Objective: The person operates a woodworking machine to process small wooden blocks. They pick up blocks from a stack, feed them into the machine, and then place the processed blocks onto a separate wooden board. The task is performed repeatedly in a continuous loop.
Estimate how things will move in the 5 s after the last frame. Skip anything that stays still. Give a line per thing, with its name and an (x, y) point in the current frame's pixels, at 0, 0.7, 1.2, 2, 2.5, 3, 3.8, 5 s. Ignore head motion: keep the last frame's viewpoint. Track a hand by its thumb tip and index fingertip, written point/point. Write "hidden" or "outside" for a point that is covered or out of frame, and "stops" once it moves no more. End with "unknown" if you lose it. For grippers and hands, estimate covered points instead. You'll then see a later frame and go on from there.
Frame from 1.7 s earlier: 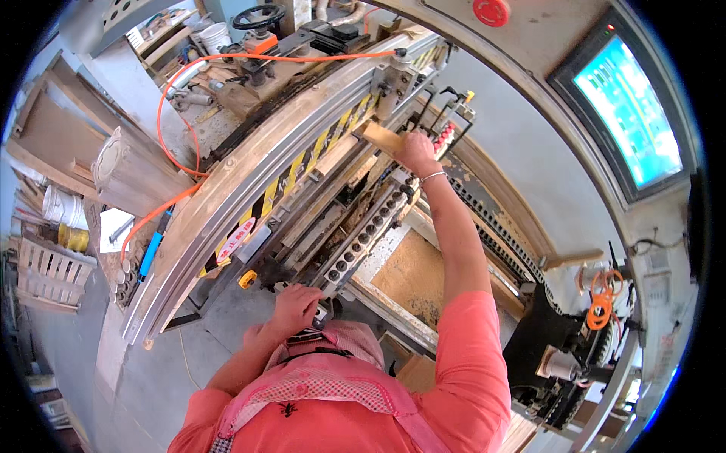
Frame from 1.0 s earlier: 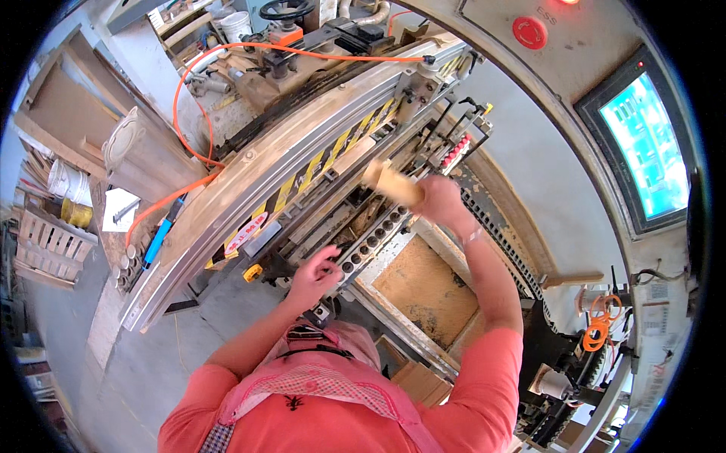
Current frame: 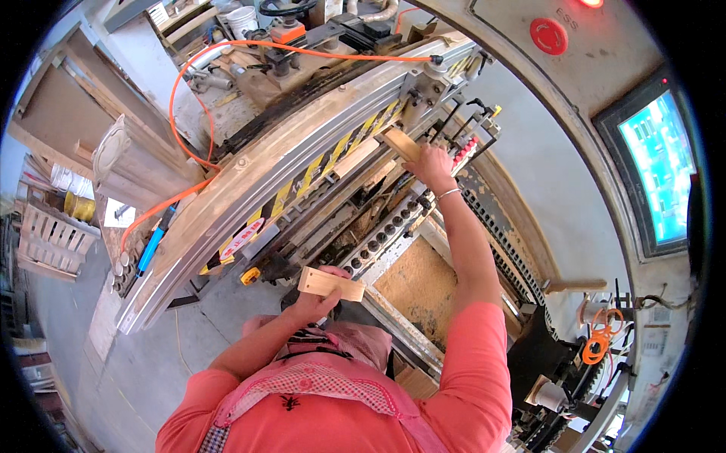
small wooden block: (331, 284) (335, 281) (333, 280) (241, 316) (154, 335) (145, 295) stops
small wooden block: (403, 145) (403, 145) (402, 144) (412, 140) (420, 146) hidden hidden hidden
left hand: (340, 290)/(341, 276) (337, 288)/(338, 273) (338, 289)/(339, 273) (264, 302)/(269, 295) (165, 331)/(162, 327) (156, 292)/(156, 289) (159, 299)/(160, 297) (210, 324)/(211, 323)
right hand: (407, 166)/(422, 153) (403, 159)/(422, 156) (402, 159)/(420, 155) (410, 153)/(429, 149) (421, 163)/(438, 148) (429, 286)/(442, 282) (427, 307)/(437, 298) (431, 324)/(436, 317)

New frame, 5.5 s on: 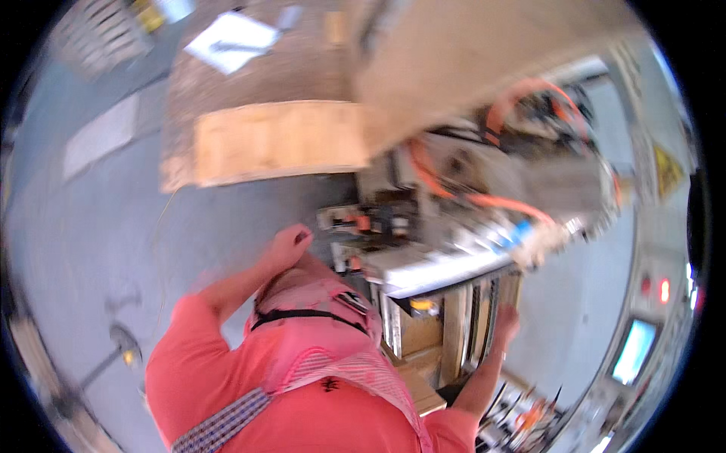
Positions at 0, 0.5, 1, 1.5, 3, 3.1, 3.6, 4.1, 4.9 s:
small wooden block: (509, 291) (535, 226) (528, 220) (526, 219) (528, 216) (528, 216) (527, 213) (537, 233) (537, 233)
left hand: (310, 240)/(309, 237) (446, 299)/(448, 296) (439, 295)/(443, 293) (437, 296)/(443, 294) (438, 298)/(445, 295) (436, 297)/(443, 294) (432, 295)/(442, 293) (441, 288)/(445, 290) (448, 279)/(453, 280)
right hand: (502, 307)/(504, 311) (530, 238)/(540, 235) (522, 233)/(528, 233) (520, 232)/(526, 234) (520, 228)/(527, 229) (521, 229)/(527, 229) (520, 225)/(526, 225) (451, 347)/(456, 349) (322, 418)/(327, 422)

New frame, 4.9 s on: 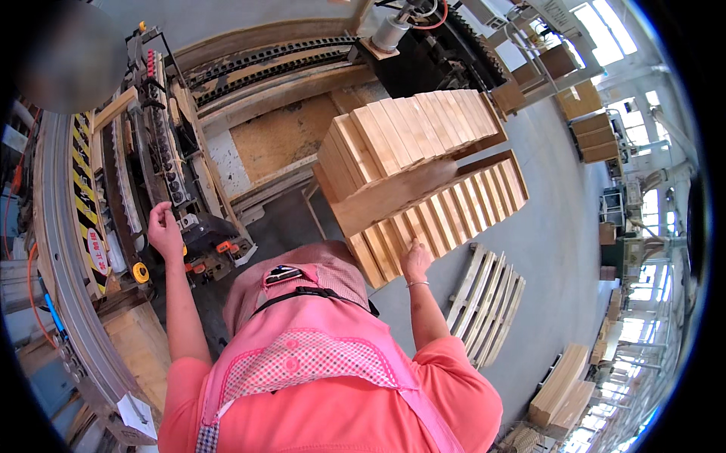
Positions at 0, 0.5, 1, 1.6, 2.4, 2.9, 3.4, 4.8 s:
small wooden block: (115, 109) (115, 109) (115, 109) (115, 109) (110, 123) (127, 160) (154, 200) (152, 204)
small wooden block: (417, 234) (417, 234) (418, 231) (224, 119) (114, 114) (136, 148) (120, 107) (114, 115)
left hand: (166, 210)/(166, 203) (168, 210)/(168, 203) (173, 210)/(173, 203) (179, 212)/(179, 206) (181, 218)/(177, 211) (153, 165)/(144, 161) (171, 199)/(162, 195) (167, 203)/(159, 200)
right hand: (408, 251)/(414, 242) (400, 251)/(412, 242) (407, 252)/(413, 245) (246, 132)/(239, 109) (129, 113)/(129, 105) (155, 143)/(155, 135) (138, 102)/(136, 93) (129, 112)/(128, 99)

